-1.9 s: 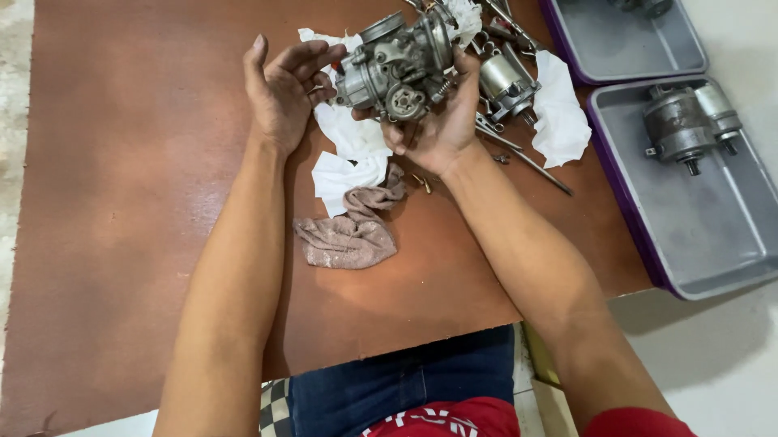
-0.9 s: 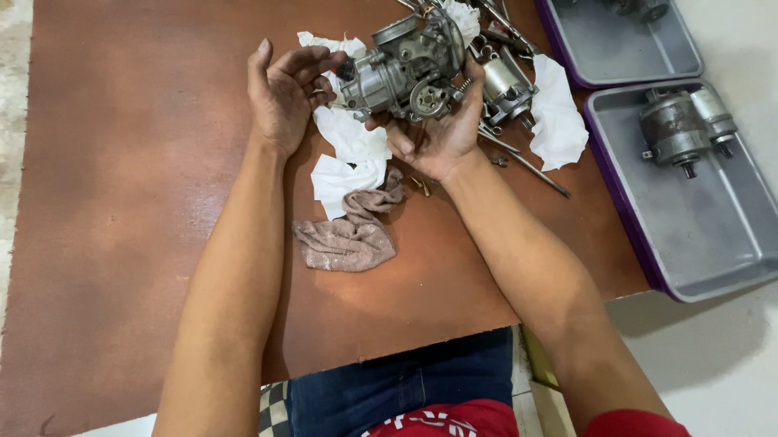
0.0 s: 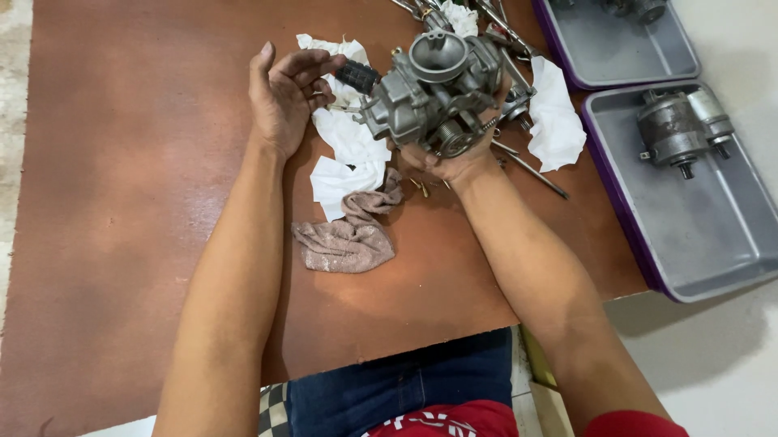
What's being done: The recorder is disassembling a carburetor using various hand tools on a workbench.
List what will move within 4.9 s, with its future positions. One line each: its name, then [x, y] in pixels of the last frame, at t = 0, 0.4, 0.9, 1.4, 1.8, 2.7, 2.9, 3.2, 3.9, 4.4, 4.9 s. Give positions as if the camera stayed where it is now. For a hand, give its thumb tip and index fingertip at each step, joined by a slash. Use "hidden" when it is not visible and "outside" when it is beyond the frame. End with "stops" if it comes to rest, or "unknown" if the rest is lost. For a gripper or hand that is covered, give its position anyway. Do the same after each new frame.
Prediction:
grey metal carburetor: [430, 92] [405, 105] [389, 94] [390, 83] [387, 89] [364, 104] [358, 106] [355, 101] [328, 116] [324, 125] [328, 124]
long screwdriver with red and black handle: [370, 83] [370, 83] [370, 83] [370, 83] [370, 83] [370, 83] [370, 83] [370, 83] [370, 83] [397, 96] [397, 95]
left hand: [265, 53]/[326, 56] [266, 53]/[326, 57] [272, 53]/[330, 58] [272, 53]/[331, 57] [283, 59]/[334, 59] [303, 65]/[345, 62] [284, 57]/[349, 54] [250, 46]/[319, 37] [295, 52]/[337, 48] [287, 52]/[341, 66] [286, 49]/[345, 68]
right hand: [465, 111]/[397, 69] [437, 151]/[409, 62] [393, 163]/[419, 50] [390, 145]/[428, 42] [369, 142]/[414, 63] [359, 159]/[384, 78] [353, 164]/[377, 72] [353, 155]/[366, 61] [335, 161]/[334, 78] [408, 112]/[413, 102] [411, 96]/[421, 96]

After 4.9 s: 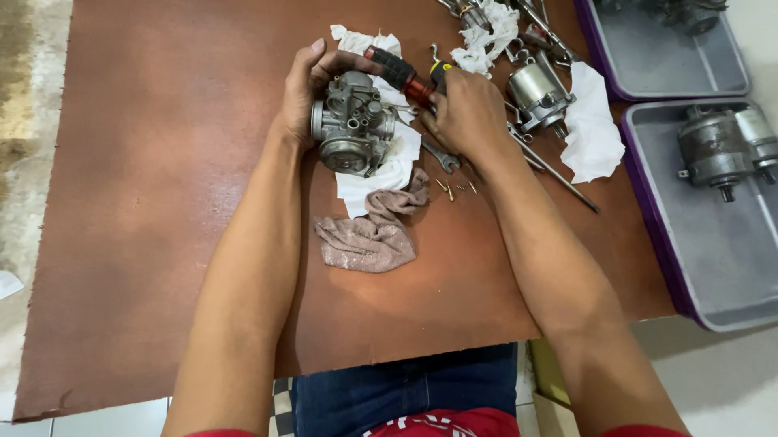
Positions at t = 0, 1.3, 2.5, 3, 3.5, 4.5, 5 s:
grey metal carburetor: [353, 124] [358, 126] [361, 135] [359, 136] [358, 139] [359, 139] [362, 153]
long screwdriver with red and black handle: [425, 97] [393, 37] outside outside outside outside outside
left hand: [316, 46]/[375, 67] [328, 45]/[382, 68] [333, 50]/[381, 71] [334, 53]/[377, 75] [332, 55]/[378, 83] [331, 59]/[376, 83] [341, 81]/[376, 99]
right hand: [440, 99]/[451, 99] outside [530, 121]/[528, 131] outside unknown

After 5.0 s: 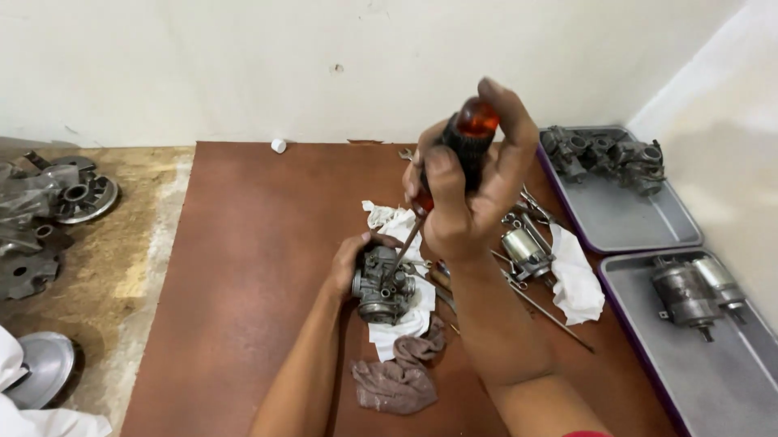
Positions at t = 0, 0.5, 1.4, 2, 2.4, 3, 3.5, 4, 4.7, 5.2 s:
long screwdriver with red and black handle: [435, 188] [454, 159] [455, 163] [472, 184] [451, 175] [458, 174] [446, 174] [456, 173] [448, 170] [457, 172]
right hand: [437, 147]/[491, 86] [434, 137]/[488, 82] [442, 141]/[506, 85] [519, 167]/[526, 88] [513, 127]/[495, 58] [536, 113]/[478, 81] [520, 132]/[452, 111] [529, 132]/[493, 103] [502, 118]/[462, 70] [496, 135]/[476, 78]

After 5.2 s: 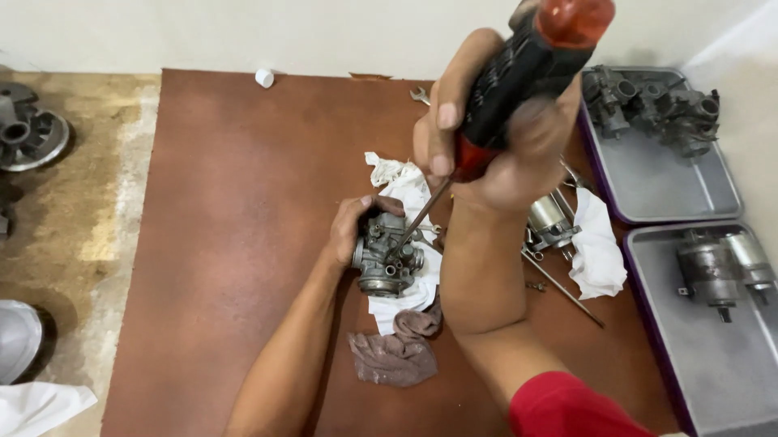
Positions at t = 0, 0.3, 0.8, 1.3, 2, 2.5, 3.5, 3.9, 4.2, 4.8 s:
long screwdriver with red and black handle: [479, 152] [497, 147] [461, 150] [448, 157] [436, 149] [447, 144] [431, 126] [420, 128] [420, 119] [452, 127]
left hand: [368, 201]/[398, 213] [369, 204]/[401, 216] [373, 215]/[403, 222] [370, 209]/[404, 221] [369, 200]/[402, 213] [373, 199]/[405, 212] [377, 197]/[408, 209] [376, 197]/[406, 208] [375, 201]/[403, 213] [384, 194]/[397, 197]
right hand: [539, 102]/[522, 14] [635, 95]/[533, 69] [589, 112]/[506, 91] [552, 113]/[486, 49] [492, 100]/[419, 92] [480, 77]/[398, 42] [496, 76]/[460, 1] [471, 102]/[409, 30] [410, 146]/[411, 98] [438, 159]/[420, 153]

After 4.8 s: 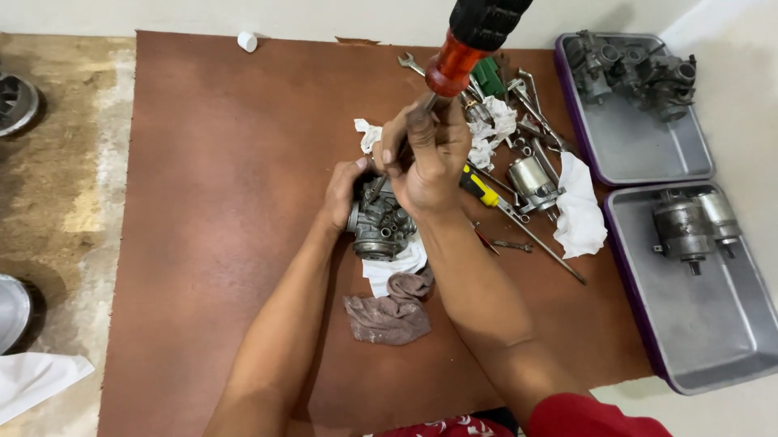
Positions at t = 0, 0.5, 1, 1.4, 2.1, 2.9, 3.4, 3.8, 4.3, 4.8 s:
grey metal carburetor: [381, 221] [375, 218] [376, 214] [375, 214] [375, 209] [376, 203] [380, 205] stops
long screwdriver with red and black handle: [445, 79] [449, 81] [428, 65] [421, 64] [419, 57] [440, 50] [442, 58] [415, 62] [394, 68] [407, 78]
left hand: [365, 160]/[377, 165] [359, 158]/[366, 163] [358, 155]/[366, 159] [355, 153]/[364, 157] [357, 149]/[365, 156] [371, 136]/[386, 143] [371, 137]/[390, 150] [362, 140]/[385, 160] [362, 140]/[388, 158] [360, 140]/[392, 159]
right hand: [429, 114]/[410, 107] [432, 119]/[405, 122] [414, 116]/[391, 116] [405, 120]/[385, 108] [403, 119]/[383, 110] [419, 112]/[401, 96] [418, 112]/[391, 105] [400, 118]/[375, 119] [378, 119]/[374, 103] [398, 107]/[369, 106]

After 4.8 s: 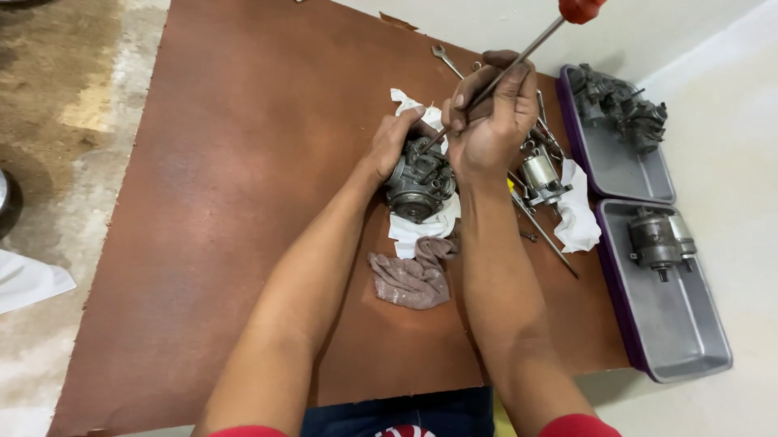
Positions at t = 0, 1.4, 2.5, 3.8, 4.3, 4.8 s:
long screwdriver with red and black handle: [541, 39] [543, 33] [611, 47] [575, 154] [580, 152] [569, 141]
right hand: [519, 66]/[488, 59] [524, 56]/[508, 54] [600, 66]/[572, 41] [557, 168]/[532, 162] [576, 161]/[552, 143] [594, 124]/[580, 109]

